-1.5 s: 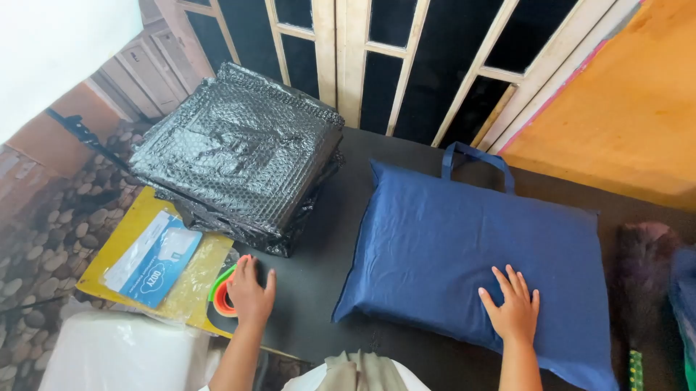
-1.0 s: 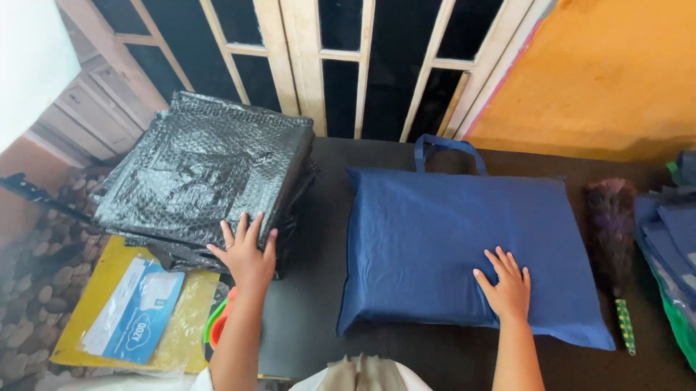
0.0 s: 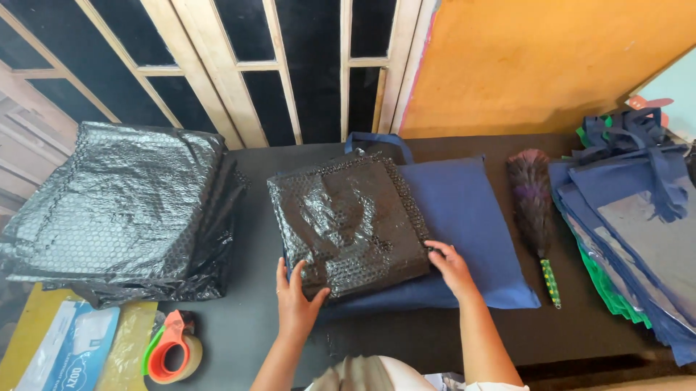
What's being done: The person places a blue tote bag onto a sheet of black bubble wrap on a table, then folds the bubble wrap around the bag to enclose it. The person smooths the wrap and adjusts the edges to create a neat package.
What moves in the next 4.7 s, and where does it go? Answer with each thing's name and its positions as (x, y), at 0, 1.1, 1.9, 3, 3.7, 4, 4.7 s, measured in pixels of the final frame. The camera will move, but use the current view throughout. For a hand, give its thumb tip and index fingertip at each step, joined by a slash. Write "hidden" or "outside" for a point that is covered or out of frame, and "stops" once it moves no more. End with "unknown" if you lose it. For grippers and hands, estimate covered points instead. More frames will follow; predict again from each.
filled blue tote bag: (451, 228) (408, 236) (588, 240) stops
black bubble wrap sheet: (348, 226) (291, 223) (450, 210) (425, 231) (337, 254) stops
left hand: (326, 290)/(304, 264) (288, 287)/(279, 278) (458, 278)/(462, 267) (345, 263)/(343, 250) (180, 256)/(188, 243) (204, 261)/(226, 254) (231, 329)/(216, 318)
right hand: (431, 253)/(426, 243) (510, 276)/(521, 278) outside (436, 264)/(472, 229) (467, 223)/(470, 207) (433, 247)/(458, 234) (450, 259)/(457, 252)

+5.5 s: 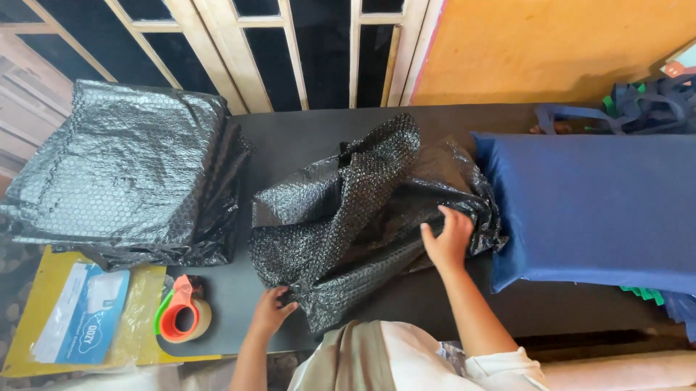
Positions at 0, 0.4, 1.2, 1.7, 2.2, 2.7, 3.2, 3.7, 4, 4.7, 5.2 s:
left hand: (296, 303)/(287, 288) (315, 289)/(314, 288) (324, 275)/(324, 263) (340, 284)/(344, 276) (338, 283)/(344, 284) (342, 282)/(342, 291) (343, 289)/(343, 298) (342, 280)/(341, 284) stops
right hand: (425, 225)/(441, 206) (352, 222)/(362, 210) (401, 223)/(435, 204) (336, 274)/(335, 268) (341, 273)/(339, 272) (344, 276)/(343, 276) (346, 282)/(347, 280) (344, 272)/(343, 274) (345, 272)/(343, 273) (349, 270)/(348, 277) (347, 283)/(350, 274)

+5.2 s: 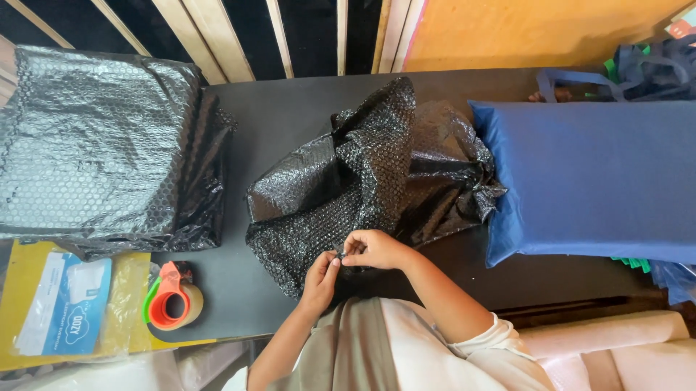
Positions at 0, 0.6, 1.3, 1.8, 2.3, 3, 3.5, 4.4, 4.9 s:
black bubble wrap sheet: (368, 187) (367, 188) (364, 188) (366, 189) (364, 192) (368, 192) (366, 189) (364, 202) (366, 201)
left hand: (336, 259)/(335, 269) (340, 259)/(338, 268) (335, 256)/(333, 268) (336, 254)/(332, 266) (330, 254)/(326, 268) (324, 252)/(319, 267) (317, 253)/(310, 266) (287, 284)/(293, 270) (330, 283)/(312, 245)
right hand: (343, 264)/(345, 254) (341, 251)/(341, 254) (344, 241)/(346, 250) (341, 247)/(340, 246) (341, 243)/(340, 244) (336, 234)/(333, 236) (374, 180)/(366, 180) (473, 333)/(476, 338) (464, 302)/(474, 317)

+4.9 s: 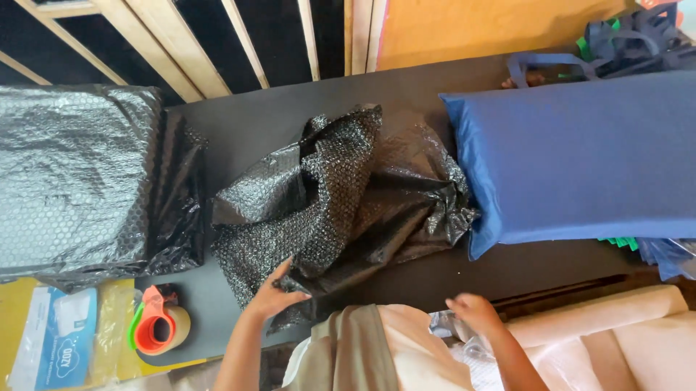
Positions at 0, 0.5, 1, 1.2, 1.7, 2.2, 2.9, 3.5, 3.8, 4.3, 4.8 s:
filled blue tote bag: (582, 163) (582, 163) (582, 163) (582, 163) (582, 163) (582, 163) (582, 163) (581, 168) (581, 168) (565, 157) (507, 180)
black bubble wrap sheet: (339, 209) (335, 201) (355, 214) (331, 217) (282, 225) (281, 208) (302, 216) (303, 207) stops
left hand: (308, 295)/(290, 257) (374, 285)/(346, 228) (242, 234)/(252, 233) (189, 274)/(231, 239) (320, 248)/(290, 232) (280, 270)/(239, 246) (320, 247)/(292, 222) (335, 236)/(305, 214) (391, 262)/(380, 221) (393, 265)/(391, 219) (348, 246)/(338, 223)
right hand: (448, 301)/(458, 315) (363, 198)/(366, 190) (567, 222)/(552, 211) (528, 231)/(521, 220) (429, 271)/(408, 234) (437, 200)/(439, 188) (411, 233)/(395, 196) (467, 173)/(492, 182) (487, 171)/(496, 187) (498, 151)/(509, 163) (403, 199)/(409, 204)

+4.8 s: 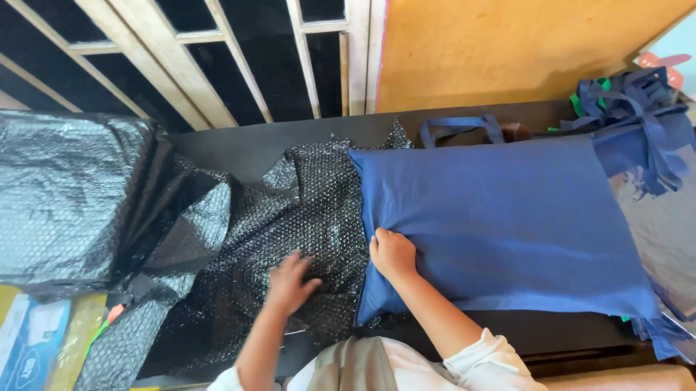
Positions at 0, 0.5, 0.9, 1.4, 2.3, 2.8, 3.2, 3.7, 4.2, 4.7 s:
filled blue tote bag: (495, 228) (462, 221) (367, 248) (380, 241) (378, 249) (277, 273) (277, 275) (354, 267) (394, 263) (392, 255)
black bubble wrap sheet: (283, 234) (283, 234) (283, 234) (283, 234) (283, 234) (283, 234) (446, 216) (513, 235) (557, 243) (549, 242)
left hand: (319, 281)/(311, 257) (289, 320)/(264, 271) (270, 313)/(263, 276) (275, 264)/(275, 264) (264, 281)/(262, 267) (173, 298)/(162, 290) (181, 299)/(172, 290) (257, 290)/(243, 278) (261, 284)/(270, 272) (269, 286)/(264, 275)
right hand: (374, 239)/(380, 245) (369, 218)/(384, 229) (260, 278)/(271, 283) (285, 263)/(285, 263) (522, 231)/(519, 247) (423, 248)/(417, 260) (449, 268)/(469, 261) (560, 266)/(573, 266) (383, 257)/(383, 234) (285, 321)/(290, 313)

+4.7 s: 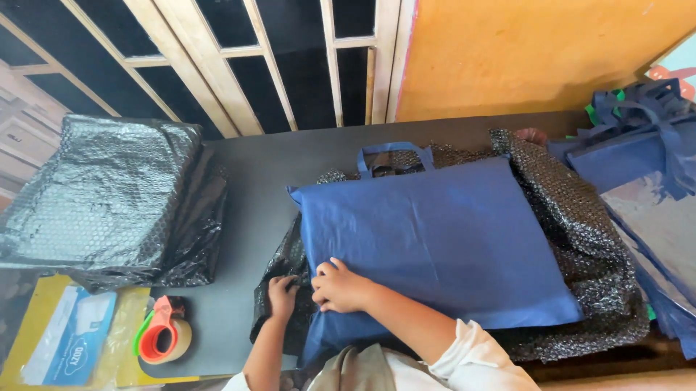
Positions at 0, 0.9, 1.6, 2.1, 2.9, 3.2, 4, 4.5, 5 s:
filled blue tote bag: (424, 250) (406, 238) (397, 240) (405, 244) (412, 236) (392, 242) (395, 249) (416, 250) (417, 252)
black bubble wrap sheet: (571, 244) (265, 207) (255, 221) (257, 240) (233, 249) (233, 249) (237, 252) (245, 252) (242, 233)
left hand: (298, 285)/(293, 274) (279, 290)/(278, 254) (277, 318)/(291, 293) (259, 343)/(250, 362) (322, 277)/(304, 257) (296, 287)/(283, 266) (191, 294)/(186, 294) (189, 290)/(184, 292) (264, 277)/(265, 276)
right hand: (321, 312)/(327, 304) (308, 292)/(313, 297) (294, 308)/(291, 276) (320, 312)/(307, 293) (521, 255)/(531, 271) (509, 263)/(514, 278) (519, 265)/(519, 279) (539, 271)/(539, 282) (536, 272)/(539, 283)

